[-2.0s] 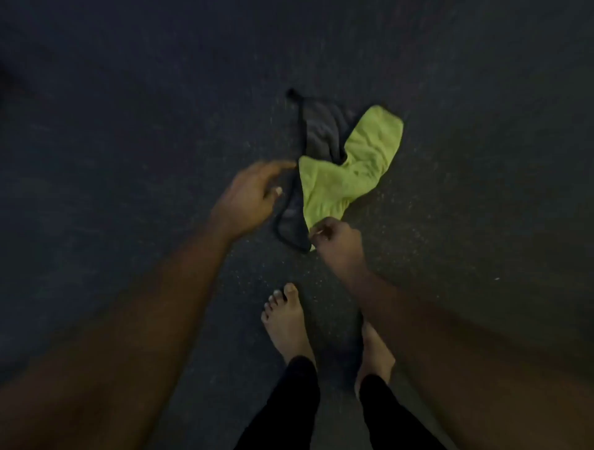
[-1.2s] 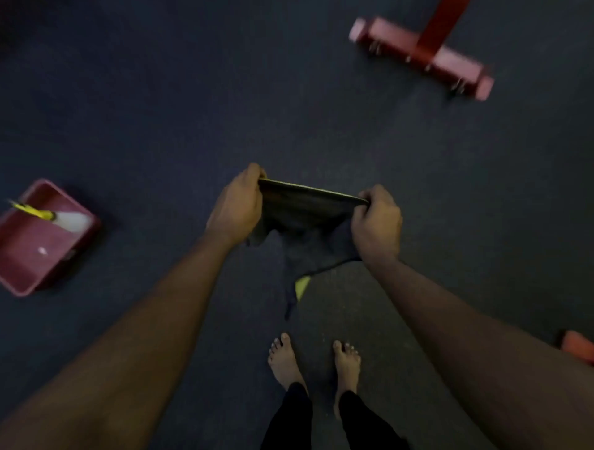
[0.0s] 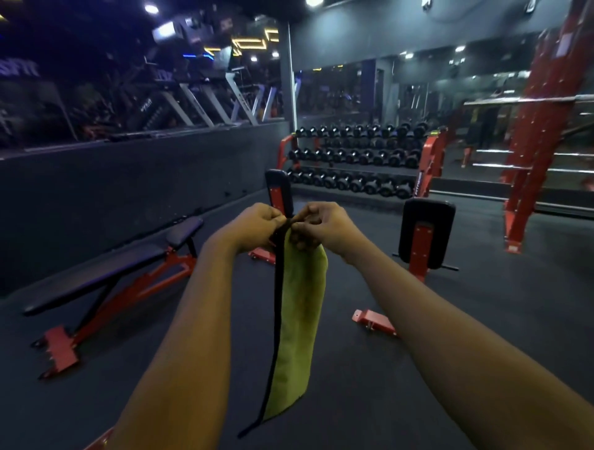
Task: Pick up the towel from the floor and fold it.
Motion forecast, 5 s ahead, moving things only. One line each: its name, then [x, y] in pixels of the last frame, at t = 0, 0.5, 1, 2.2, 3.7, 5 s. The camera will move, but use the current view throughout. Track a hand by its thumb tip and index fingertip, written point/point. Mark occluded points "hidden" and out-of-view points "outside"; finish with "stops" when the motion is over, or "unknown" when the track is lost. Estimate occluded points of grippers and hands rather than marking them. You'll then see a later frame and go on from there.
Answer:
green and gray towel: [297, 320] [283, 296] [288, 279] [296, 243] [172, 251] [17, 257]
left hand: [282, 219]/[281, 237] [261, 224]/[269, 223] [264, 217]/[267, 198] [170, 184]/[166, 196] [170, 221]/[165, 221] outside
right hand: [295, 227]/[296, 226] [320, 250]/[331, 251] [302, 200]/[303, 184] [393, 193]/[391, 222] [197, 249]/[198, 244] [25, 248]/[27, 248]

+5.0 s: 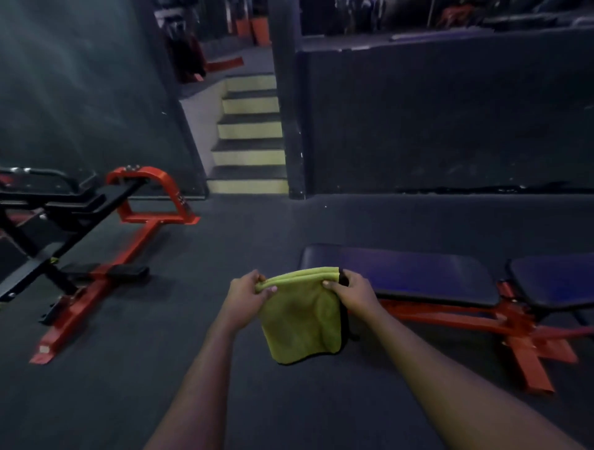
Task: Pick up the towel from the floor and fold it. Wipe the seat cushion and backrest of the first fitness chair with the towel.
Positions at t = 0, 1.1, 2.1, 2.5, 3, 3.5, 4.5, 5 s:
green and gray towel: [303, 314] [317, 261] [318, 264] [325, 254] [319, 261] [320, 266] [340, 259] [336, 271]
left hand: [274, 289]/[265, 289] [305, 245]/[310, 245] [306, 242]/[311, 245] [326, 244]/[323, 239] [326, 255]/[320, 247] [329, 264]/[327, 252] [327, 240]/[330, 239] [324, 238]/[324, 246]
right hand: [323, 283]/[327, 277] [302, 257]/[312, 248] [307, 259]/[319, 252] [369, 288]/[374, 299] [386, 294]/[381, 296] [385, 294]/[380, 294] [352, 259]/[366, 257] [320, 262]/[333, 254]

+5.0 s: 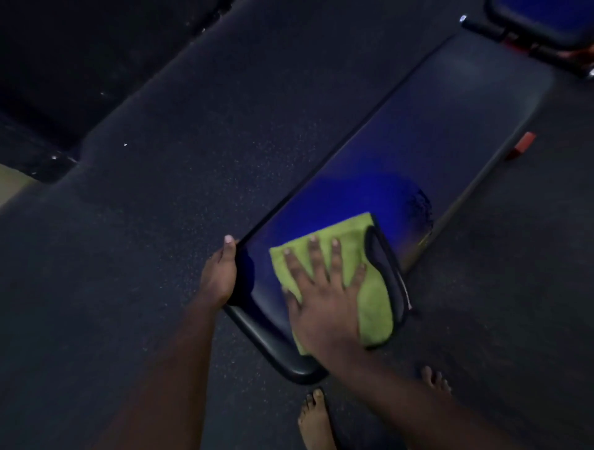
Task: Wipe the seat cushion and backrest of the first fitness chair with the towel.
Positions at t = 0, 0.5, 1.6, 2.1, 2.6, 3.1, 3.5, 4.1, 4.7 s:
green and gray towel: [340, 281] [320, 253] [375, 206] [379, 232] [438, 188] [463, 120] [416, 115] [458, 119] [526, 92]
left hand: [229, 234]/[239, 240] [225, 235]/[234, 242] [265, 205]/[259, 217] [264, 202]/[256, 220] [306, 157]/[302, 176] [310, 160]/[301, 177] [314, 163]/[305, 179] [354, 132]/[340, 141] [362, 111]/[345, 134]
right hand: [288, 294]/[291, 253] [268, 266]/[266, 230] [322, 213]/[324, 178] [325, 241]/[334, 203] [395, 189]/[407, 158] [426, 116]/[429, 96] [379, 128]/[374, 106] [420, 131]/[416, 102] [489, 76]/[500, 63]

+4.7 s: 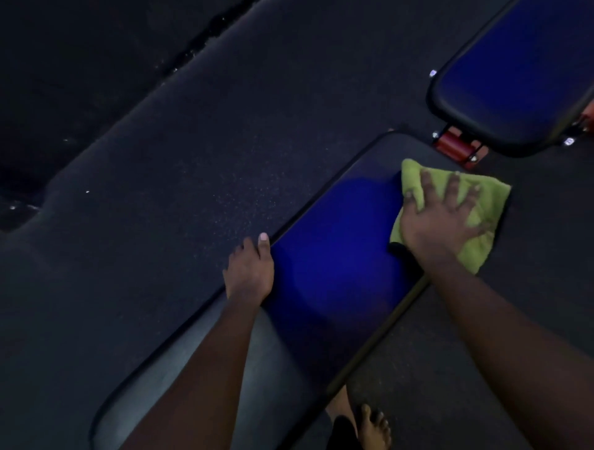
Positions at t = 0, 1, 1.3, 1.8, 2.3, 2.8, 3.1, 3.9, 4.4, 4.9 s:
green and gray towel: [449, 217] [432, 157] [409, 169] [409, 202] [405, 261] [304, 360] [313, 285] outside outside outside
left hand: [264, 234]/[258, 244] [295, 209]/[291, 214] [295, 208]/[291, 214] [286, 216]/[284, 224] [241, 266]/[237, 266] [201, 307]/[201, 306] [149, 349]/[153, 342] outside/[72, 430] outside/[93, 414] [130, 414]/[129, 377]
right hand: [409, 197]/[426, 177] [393, 134]/[397, 121] [377, 176]/[367, 158] [375, 225]/[359, 204] [370, 288]/[361, 258] [269, 383]/[259, 341] [273, 278]/[282, 248] outside outside outside

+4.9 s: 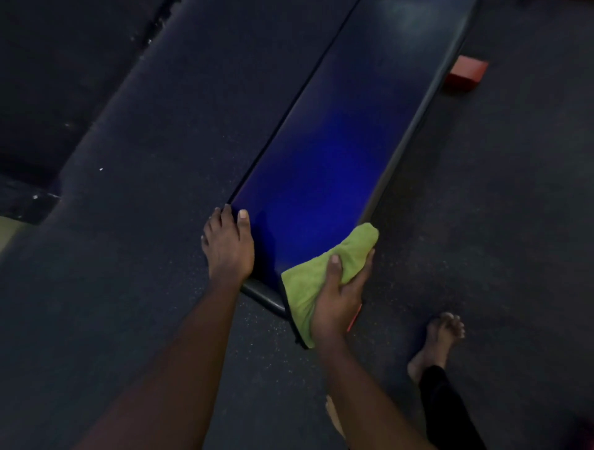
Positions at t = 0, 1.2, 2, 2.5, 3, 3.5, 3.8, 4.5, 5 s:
green and gray towel: [325, 278] [389, 162] [425, 82] [445, 41] [456, 4] outside outside [379, 1] [370, 2]
left hand: [240, 211]/[224, 204] [276, 134]/[259, 144] [344, 24]/[325, 45] outside/[347, 14] outside/[351, 15] outside/[350, 18] outside/[347, 15] [312, 53]/[319, 80] [297, 79]/[304, 101]
right hand: [337, 255]/[371, 249] [402, 132]/[422, 138] [437, 50]/[460, 64] [461, 2]/[483, 18] outside outside outside outside/[354, 3] [334, 8]/[345, 15]

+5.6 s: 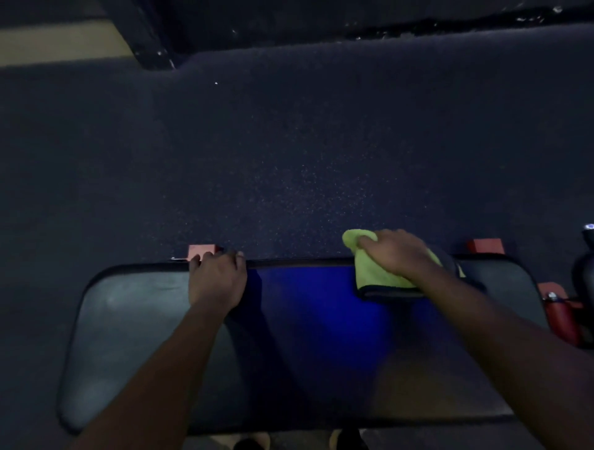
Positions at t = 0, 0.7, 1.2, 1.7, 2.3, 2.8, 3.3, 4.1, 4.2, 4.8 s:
green and gray towel: [399, 266] [309, 273] [231, 274] [103, 311] [88, 440] outside hidden outside outside outside
left hand: [231, 255]/[232, 259] [139, 269]/[141, 269] [53, 332]/[75, 336] [15, 393]/[53, 397] outside unknown
right hand: [356, 236]/[372, 246] [268, 243]/[287, 254] [190, 255]/[213, 248] [48, 354]/[76, 329] outside unknown

